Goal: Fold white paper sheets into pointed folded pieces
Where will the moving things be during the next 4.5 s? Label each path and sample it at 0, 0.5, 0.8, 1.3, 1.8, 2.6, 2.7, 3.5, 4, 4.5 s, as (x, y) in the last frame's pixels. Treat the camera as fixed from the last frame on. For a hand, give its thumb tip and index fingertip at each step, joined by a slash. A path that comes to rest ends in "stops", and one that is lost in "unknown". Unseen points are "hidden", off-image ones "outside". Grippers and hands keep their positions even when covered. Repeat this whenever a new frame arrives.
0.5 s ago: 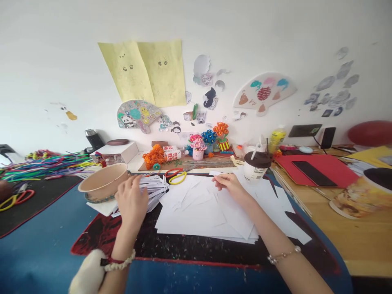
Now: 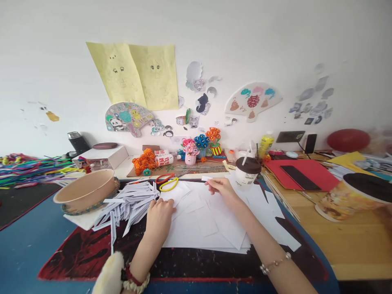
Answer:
rectangular white paper slip: (177, 194) (194, 182) (200, 183) (205, 181) (201, 179) (204, 180) (203, 180) (201, 183) (199, 182) (197, 183)
left hand: (171, 207)/(173, 209) (191, 184)/(192, 189) (197, 187)/(200, 187) (199, 189)/(201, 188) (197, 188)/(198, 189) (199, 183)/(195, 180) (199, 184)/(194, 179) (198, 182)/(193, 187) (198, 181)/(196, 184) (200, 183)/(198, 185)
right hand: (209, 181)/(206, 186) (205, 180)/(195, 180) (208, 178)/(200, 169) (203, 183)/(198, 173) (204, 181)/(194, 179) (205, 181)/(200, 177) (206, 180)/(200, 176) (204, 181)/(201, 182) (204, 180)/(203, 182) (203, 182)/(202, 186)

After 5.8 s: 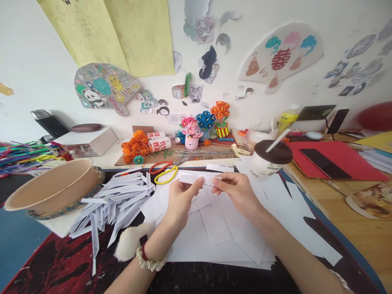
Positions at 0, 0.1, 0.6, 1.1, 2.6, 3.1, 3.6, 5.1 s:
rectangular white paper slip: (200, 180) (200, 180) (202, 177) (202, 177) (201, 177) (203, 178) (204, 179) (207, 187)
left hand: (204, 178)/(201, 182) (204, 179)/(201, 183) (200, 176)/(197, 183) (197, 174)/(194, 185) (195, 174)/(192, 178) (195, 174)/(191, 183) (196, 177)/(194, 182) (196, 187)/(196, 187)
right hand: (212, 180)/(212, 183) (212, 180)/(212, 183) (214, 179)/(214, 183) (214, 178)/(214, 182) (217, 178)/(217, 181) (217, 179)/(218, 182) (217, 182)/(217, 185) (221, 190)/(216, 183)

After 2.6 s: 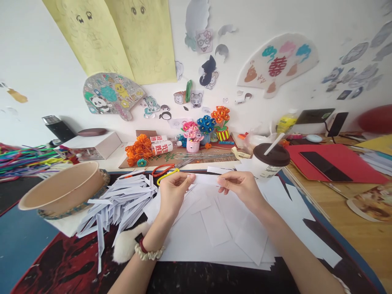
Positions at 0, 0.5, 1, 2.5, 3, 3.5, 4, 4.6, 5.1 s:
rectangular white paper slip: (202, 179) (204, 180) (205, 181) (208, 189) (206, 193) (209, 192) (209, 190) (210, 192) (210, 194)
left hand: (196, 176)/(193, 180) (196, 176)/(193, 184) (197, 179)/(195, 184) (198, 189)/(197, 189) (198, 189)/(209, 192) (205, 192)/(211, 196) (201, 196)/(207, 200) (200, 205)/(209, 199) (203, 207)/(207, 201)
right hand: (217, 180)/(218, 183) (217, 181)/(218, 184) (217, 184)/(218, 186) (222, 192)/(217, 185) (219, 192)/(212, 195) (223, 192)/(211, 198) (218, 193)/(214, 201) (226, 201)/(214, 200) (231, 209)/(213, 198)

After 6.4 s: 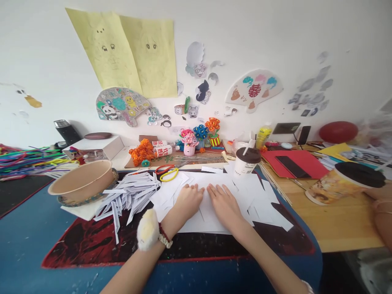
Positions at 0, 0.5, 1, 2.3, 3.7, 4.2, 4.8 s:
rectangular white paper slip: (205, 188) (204, 188) (201, 186) (204, 188) (199, 167) (198, 176) (200, 179)
left hand: (197, 196)/(203, 192) (194, 195)/(199, 193) (187, 192)/(193, 189) (193, 196)/(202, 190) (192, 174)/(195, 177) (196, 177)/(196, 175) (201, 180)/(201, 179)
right hand: (218, 199)/(208, 188) (218, 198)/(208, 188) (217, 198)/(207, 188) (215, 195)/(208, 194) (207, 173)/(205, 169) (201, 177)/(203, 186) (202, 178)/(203, 187)

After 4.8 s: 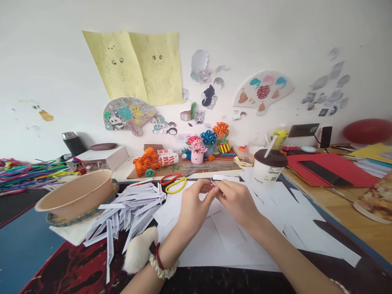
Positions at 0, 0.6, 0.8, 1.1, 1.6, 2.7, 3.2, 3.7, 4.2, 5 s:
rectangular white paper slip: (214, 187) (215, 189) (214, 188) (215, 196) (215, 198) (216, 199) (221, 199) stops
left hand: (217, 189)/(216, 187) (215, 187)/(216, 188) (212, 186)/(216, 187) (206, 184)/(214, 184) (206, 187)/(210, 185) (206, 184)/(211, 183) (210, 182)/(211, 182) (209, 182)/(209, 187) (209, 182)/(210, 189) (207, 181)/(208, 189)
right hand: (217, 186)/(220, 198) (217, 185)/(220, 198) (215, 185)/(215, 192) (208, 190)/(209, 188) (211, 186)/(213, 195) (212, 183)/(208, 182) (213, 185)/(208, 182) (210, 191)/(205, 186) (210, 190)/(209, 193) (211, 190)/(212, 196)

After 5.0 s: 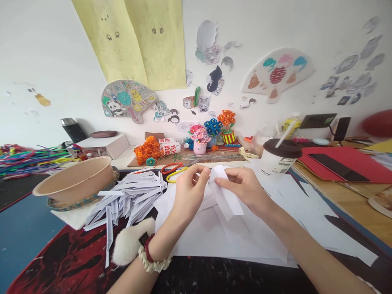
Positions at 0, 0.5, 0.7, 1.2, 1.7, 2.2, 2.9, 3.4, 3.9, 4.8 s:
rectangular white paper slip: (226, 193) (226, 193) (225, 194) (228, 196) (214, 156) (213, 162) (219, 162) (216, 166) stops
left hand: (210, 170)/(211, 178) (211, 173)/(208, 184) (209, 173)/(207, 185) (212, 173)/(210, 181) (203, 164)/(198, 169) (222, 181)/(221, 184) (213, 182)/(220, 188) (215, 182)/(222, 187) (214, 175)/(210, 175) (217, 173)/(212, 185)
right hand: (214, 180)/(215, 186) (215, 179)/(217, 185) (215, 179)/(215, 184) (215, 183)/(214, 185) (221, 170)/(217, 166) (218, 169)/(221, 179) (224, 169)/(231, 185) (220, 172)/(230, 187) (219, 174)/(221, 183) (216, 178)/(215, 183)

